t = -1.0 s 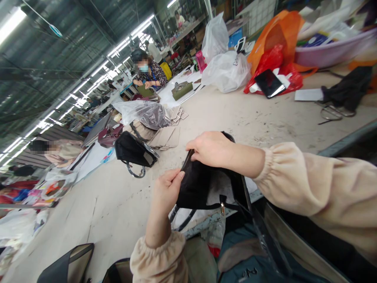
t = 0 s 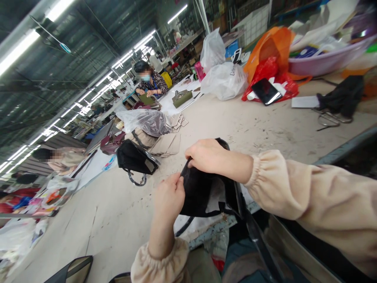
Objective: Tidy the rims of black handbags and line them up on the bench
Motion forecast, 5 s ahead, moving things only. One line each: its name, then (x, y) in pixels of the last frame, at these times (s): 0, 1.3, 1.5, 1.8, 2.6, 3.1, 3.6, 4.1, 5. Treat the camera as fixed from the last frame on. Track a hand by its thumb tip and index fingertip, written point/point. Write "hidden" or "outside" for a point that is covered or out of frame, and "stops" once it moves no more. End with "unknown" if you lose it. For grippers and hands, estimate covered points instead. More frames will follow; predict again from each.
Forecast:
left hand: (181, 178)/(185, 182) (182, 173)/(181, 182) (183, 173)/(183, 182) (182, 172)/(183, 181) (186, 164)/(188, 172) (187, 163)/(188, 174) (185, 163)/(185, 174) (186, 163)/(187, 174) (190, 161)/(193, 161)
right hand: (190, 164)/(191, 161) (194, 155)/(194, 153) (194, 154)/(194, 153) (194, 154)/(194, 154) (192, 154)/(195, 155) (195, 153)/(196, 152) (195, 155)/(199, 157) (195, 152)/(199, 154) (193, 151)/(196, 153)

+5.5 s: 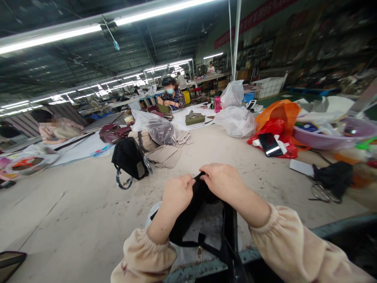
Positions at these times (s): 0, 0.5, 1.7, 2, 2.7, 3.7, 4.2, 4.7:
black handbag with gold clasp: (204, 216) (201, 214) (205, 212) (205, 213) (211, 228) (213, 238) (216, 238) (218, 242)
left hand: (191, 181)/(190, 190) (194, 179)/(196, 182) (198, 176)/(197, 183) (197, 174)/(195, 179) (205, 184)/(200, 186) (173, 238)/(159, 250) (178, 236)/(160, 258) (190, 221)/(182, 239)
right hand: (203, 176)/(202, 174) (203, 173)/(203, 174) (208, 170)/(210, 172) (209, 169)/(206, 163) (261, 278)/(254, 231) (267, 278)/(255, 229) (272, 277)/(260, 227) (280, 243)/(260, 206)

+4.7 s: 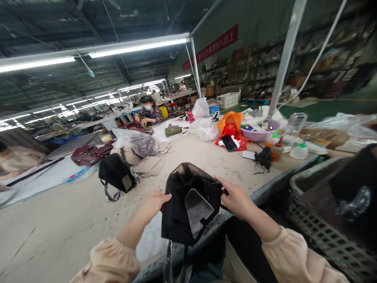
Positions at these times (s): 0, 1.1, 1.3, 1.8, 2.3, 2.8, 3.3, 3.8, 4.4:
black handbag with gold clasp: (191, 204) (181, 194) (180, 193) (177, 194) stops
left hand: (173, 196)/(169, 208) (177, 186)/(171, 184) (182, 183)/(178, 180) (177, 176)/(174, 182) stops
right hand: (225, 194)/(214, 177) (190, 178)/(188, 177) (189, 175)/(188, 176) (188, 174)/(187, 177) (187, 173)/(189, 178) (185, 175)/(184, 174) (184, 175)/(184, 176) (184, 174)/(184, 177) (180, 174)/(182, 177)

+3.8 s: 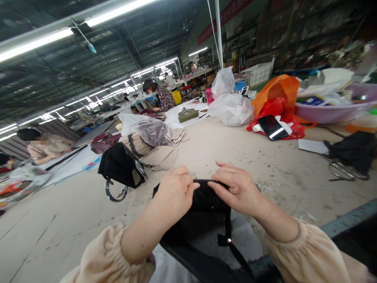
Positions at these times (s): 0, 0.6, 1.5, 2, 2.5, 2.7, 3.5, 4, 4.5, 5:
black handbag with gold clasp: (196, 224) (197, 223) (195, 221) (196, 222) (198, 218) (200, 217) (201, 216) (204, 217) (210, 219) (219, 215)
left hand: (197, 183)/(192, 193) (197, 186)/(190, 194) (192, 179)/(185, 188) (190, 181)/(182, 191) (188, 177)/(183, 186) (191, 175)/(186, 184) (188, 180)/(185, 188) (188, 176)/(184, 184) (194, 174)/(191, 183) (198, 187)/(192, 186)
right hand: (211, 184)/(211, 188) (203, 182)/(206, 186) (207, 181)/(210, 186) (199, 180)/(201, 183) (207, 177)/(208, 181) (210, 177)/(211, 181) (203, 177)/(207, 184) (206, 178)/(211, 184) (205, 175)/(209, 181) (209, 172)/(212, 179)

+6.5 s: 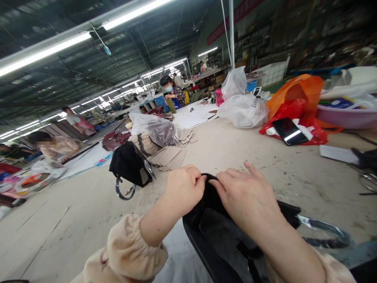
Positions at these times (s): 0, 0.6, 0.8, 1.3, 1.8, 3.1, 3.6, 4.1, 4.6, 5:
black handbag with gold clasp: (233, 226) (232, 231) (231, 236) (236, 256) outside outside (254, 280) outside outside outside
left hand: (204, 177)/(197, 188) (204, 178)/(199, 189) (201, 178)/(199, 186) (208, 202)/(202, 182) (215, 222)/(217, 204) (220, 193)/(219, 196) (216, 192)/(218, 195) (220, 196)/(220, 197) (220, 201)/(219, 195) (214, 196)/(217, 199)
right hand: (216, 182)/(221, 187) (216, 180)/(218, 188) (213, 180)/(215, 185) (215, 185)/(221, 185) (244, 206)/(248, 214) (240, 202)/(259, 217) (232, 195)/(249, 210) (235, 192)/(246, 202) (230, 192)/(239, 198) (229, 194)/(236, 195)

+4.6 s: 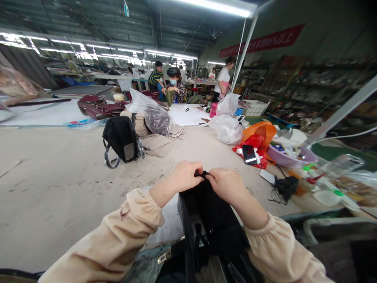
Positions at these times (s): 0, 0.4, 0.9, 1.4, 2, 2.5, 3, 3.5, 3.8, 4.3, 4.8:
left hand: (201, 179)/(201, 176) (199, 176)/(199, 178) (199, 174)/(198, 176) (199, 174)/(198, 176) (194, 183)/(193, 169) (199, 177)/(196, 176) (193, 179)/(193, 173) (196, 176)/(195, 174) (197, 174)/(196, 176) stops

